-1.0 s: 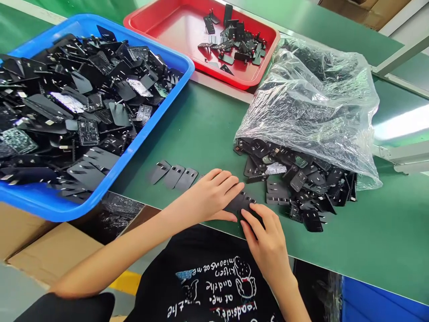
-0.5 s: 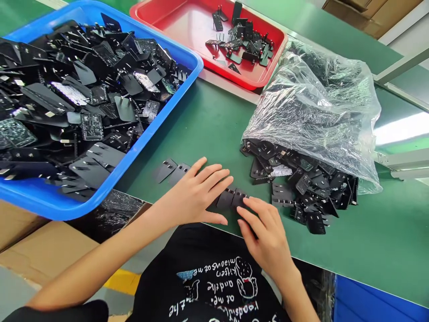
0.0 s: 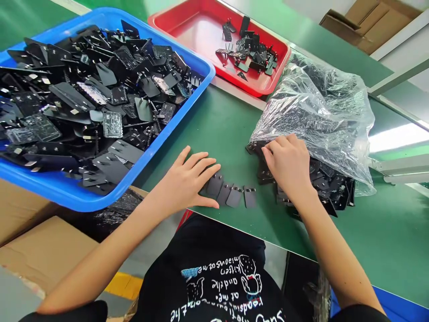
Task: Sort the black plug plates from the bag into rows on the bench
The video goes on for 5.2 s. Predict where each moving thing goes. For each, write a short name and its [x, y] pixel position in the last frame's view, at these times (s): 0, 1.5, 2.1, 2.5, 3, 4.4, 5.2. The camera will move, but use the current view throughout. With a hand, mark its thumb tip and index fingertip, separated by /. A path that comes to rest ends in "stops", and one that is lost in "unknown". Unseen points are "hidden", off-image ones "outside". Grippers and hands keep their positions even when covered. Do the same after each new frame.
black plug plate: hidden [290, 185] [288, 196] [288, 193] hidden hidden hidden
black plug plate: hidden hidden hidden hidden hidden [296, 195] [269, 215]
left hand: [220, 203]/[221, 170] [255, 209]/[257, 187] [250, 218]/[254, 180] [256, 216]/[266, 190] [264, 199]/[261, 189] [277, 218]/[264, 210] [185, 188]/[185, 168]
right hand: [263, 149]/[267, 152] [293, 192]/[291, 181] [287, 196]/[289, 183] [284, 203]/[282, 191] [278, 222]/[272, 210] [299, 204]/[301, 207] [273, 233]/[284, 247]

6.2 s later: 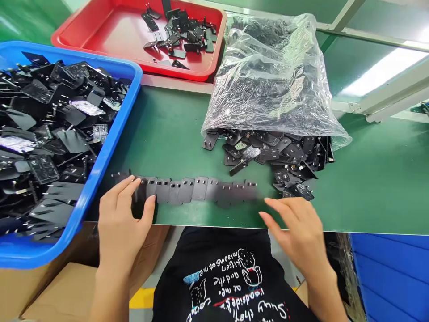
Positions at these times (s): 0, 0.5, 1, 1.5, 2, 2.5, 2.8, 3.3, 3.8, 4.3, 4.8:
black plug plate: hidden hidden [306, 192] [306, 192] [306, 192] [287, 198] hidden hidden hidden hidden hidden
black plug plate: hidden hidden hidden hidden hidden hidden hidden hidden [286, 149] [326, 193] [358, 187]
left hand: [154, 198]/[143, 177] [159, 197]/[143, 178] [266, 211]/[262, 176] [263, 205]/[261, 179] [278, 213]/[276, 185] [277, 207]/[275, 184] [281, 201]/[278, 182] [269, 171]/[271, 158] [272, 153]/[270, 145] [276, 157]/[270, 156] [274, 152]/[266, 150]
right hand: [264, 211]/[264, 202] [286, 201]/[286, 193] [278, 193]/[275, 186] [291, 203]/[290, 200] [291, 206]/[285, 194] [290, 202]/[291, 192] [299, 181]/[290, 172] [284, 164]/[278, 161] [290, 148]/[289, 154] [333, 201]/[322, 194] [361, 201]/[353, 189]

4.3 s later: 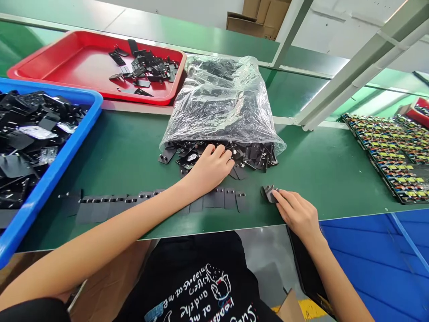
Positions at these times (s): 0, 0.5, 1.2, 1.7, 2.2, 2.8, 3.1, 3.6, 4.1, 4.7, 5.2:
black plug plate: [270, 193] [295, 185] [284, 200] [287, 198] [274, 200] [272, 198] [272, 198] [272, 198] [272, 198] [272, 198] hidden
black plug plate: hidden [272, 194] [272, 194] [274, 196] [262, 198] [261, 197] [261, 197] [261, 197] [261, 197] [261, 197] hidden
black plug plate: hidden hidden hidden hidden hidden hidden [288, 171] [279, 200] stops
black plug plate: hidden hidden hidden hidden hidden hidden hidden hidden [266, 211] [295, 200] [296, 205]
left hand: [228, 167]/[223, 167] [225, 162]/[221, 162] [239, 169]/[233, 170] [248, 186]/[247, 194] [249, 206]/[250, 185] [251, 193]/[251, 182] [243, 170]/[238, 163] [237, 166]/[233, 170] [253, 203]/[247, 210] [235, 198]/[234, 180] [232, 206]/[237, 189]
right hand: [280, 200]/[272, 195] [303, 197]/[295, 188] [270, 203]/[283, 186] [277, 204]/[272, 189] [268, 208]/[263, 190] [268, 170]/[272, 161] [292, 176]/[291, 172] [288, 204]/[285, 194] [265, 236]/[271, 209] [292, 201]/[301, 186] [291, 208]/[299, 188]

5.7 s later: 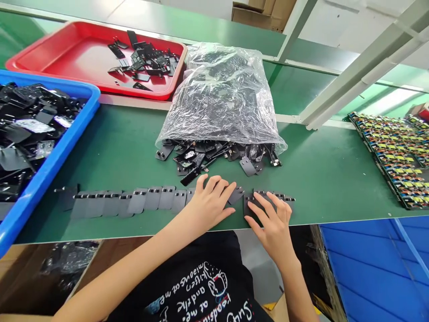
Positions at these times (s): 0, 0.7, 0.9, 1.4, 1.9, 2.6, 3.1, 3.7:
left hand: [231, 205]/[232, 186] [226, 206]/[226, 192] [212, 201]/[212, 193] [223, 202]/[223, 193] [239, 202]/[228, 193] [216, 203]/[219, 188] [234, 217]/[237, 197] [247, 218]/[235, 187]
right hand: [249, 215]/[248, 206] [235, 207]/[234, 189] [236, 212]/[235, 194] [236, 212]/[235, 194] [235, 211]/[236, 191] [234, 202]/[227, 199] [282, 198]/[282, 188] [297, 213]/[306, 201]

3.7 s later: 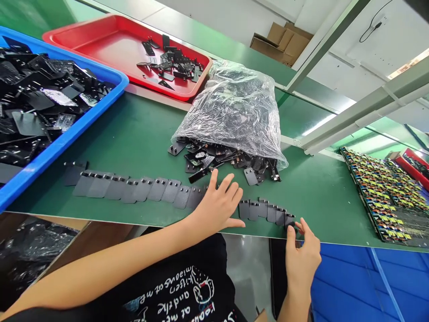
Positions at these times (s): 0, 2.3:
left hand: [245, 223]/[238, 192] [126, 232]/[138, 200]

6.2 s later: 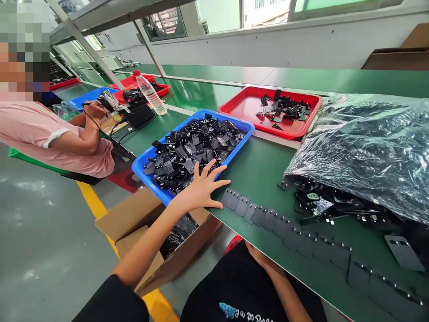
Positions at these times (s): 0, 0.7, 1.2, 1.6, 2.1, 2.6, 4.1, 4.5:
stack of black plug plates: hidden [241, 275] [257, 280] [252, 273] [262, 282] [268, 276] [288, 289] [286, 288]
black plug plate: hidden [234, 198] [234, 198] [251, 272] hidden hidden hidden hidden
black plug plate: hidden [243, 206] [243, 206] [243, 206] [237, 204] [268, 275] hidden hidden
black plug plate: hidden hidden hidden hidden hidden hidden [272, 213] [259, 203]
left hand: [222, 207]/[230, 184] [234, 284]/[240, 244] [232, 204]/[234, 191] [243, 275]/[248, 243] [241, 217]/[241, 197] [248, 225]/[256, 205] [267, 221]/[274, 206] [267, 273]/[288, 271]

